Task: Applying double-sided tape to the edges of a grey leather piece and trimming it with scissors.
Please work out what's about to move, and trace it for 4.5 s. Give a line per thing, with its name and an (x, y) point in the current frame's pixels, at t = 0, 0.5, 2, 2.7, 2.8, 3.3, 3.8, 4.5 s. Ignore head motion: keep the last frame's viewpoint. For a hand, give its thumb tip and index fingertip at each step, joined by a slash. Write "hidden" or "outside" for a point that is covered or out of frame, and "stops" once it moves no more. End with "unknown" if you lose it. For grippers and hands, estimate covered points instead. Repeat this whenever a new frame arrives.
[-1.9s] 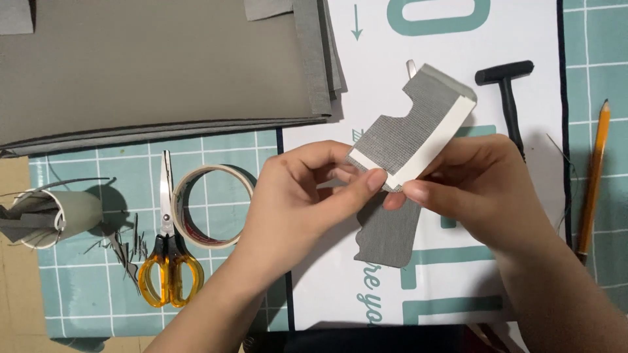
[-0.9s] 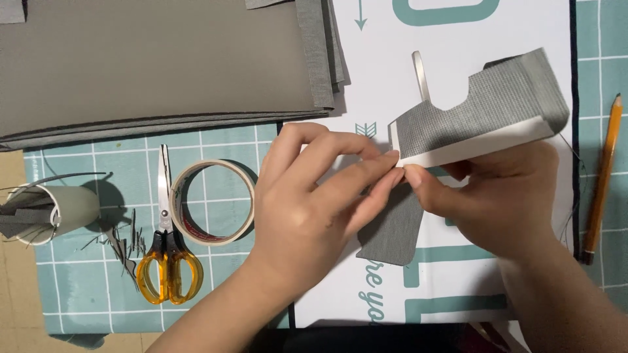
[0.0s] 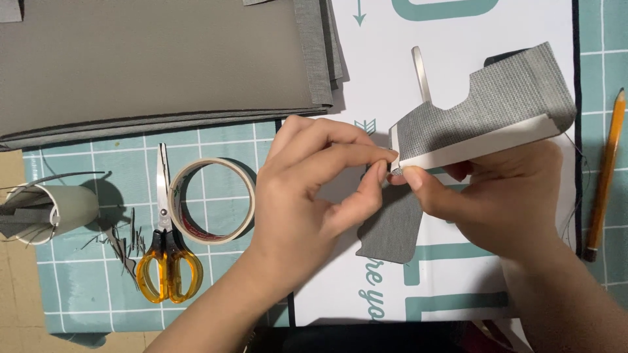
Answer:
grey leather piece with white tape edges: (479, 120) (462, 119) (438, 102) (423, 99) (423, 98) (408, 98) (433, 99) (438, 91)
left hand: (382, 163)/(391, 157) (395, 172)/(386, 164) (405, 175)/(392, 188) (400, 173)/(393, 175) (401, 172)/(393, 175) (403, 173)/(390, 177) (397, 155)/(397, 144) (390, 143)/(390, 152)
right hand: (408, 165)/(443, 190) (418, 176)/(421, 175) (416, 180)/(407, 168) (415, 185)/(409, 168) (415, 183)/(410, 167) (415, 176)/(414, 173) (410, 151)/(424, 155) (410, 149)/(425, 155)

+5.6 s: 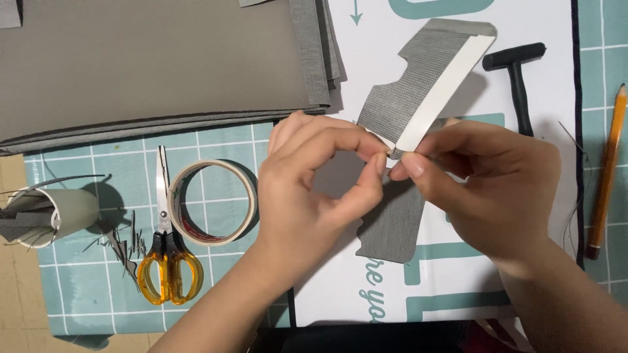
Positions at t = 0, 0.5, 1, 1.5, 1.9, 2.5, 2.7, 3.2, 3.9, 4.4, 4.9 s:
grey leather piece with white tape edges: (427, 84) (434, 84) (417, 84) (388, 84) (379, 91) (376, 168) (356, 160) (353, 165) (364, 166) (375, 132) (374, 133)
left hand: (383, 158)/(377, 164) (390, 153)/(377, 157) (379, 156)/(373, 162) (378, 155)/(359, 158) (371, 153)/(353, 154) (399, 183)/(385, 148) (376, 154)/(364, 156) (382, 157)/(369, 161) (392, 161)/(371, 138) (392, 153)/(385, 154) (392, 155)/(384, 155)
right hand: (406, 154)/(413, 166) (408, 156)/(420, 159) (412, 153)/(419, 162) (409, 166)/(420, 161) (425, 143)/(417, 167) (415, 162)/(419, 195) (405, 171)/(409, 183) (411, 174)/(409, 167) (421, 176)/(420, 160) (408, 160)/(415, 154) (405, 161)/(414, 156)

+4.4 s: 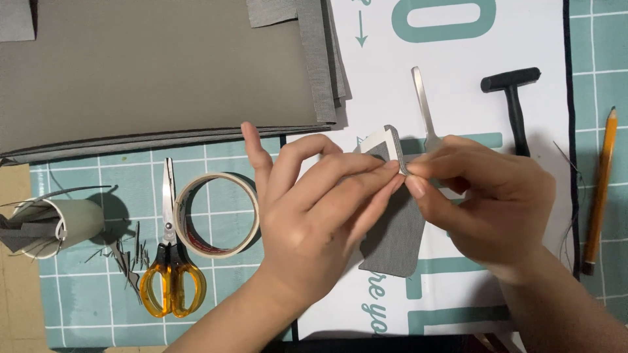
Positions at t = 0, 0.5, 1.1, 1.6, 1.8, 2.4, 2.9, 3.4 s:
right hand: (411, 179)/(417, 172) (408, 179)/(416, 174) (410, 177)/(417, 171) (409, 172)/(411, 176) (411, 172)/(413, 176) (410, 175)/(413, 179) (411, 176)/(415, 177) (402, 178)/(407, 182)

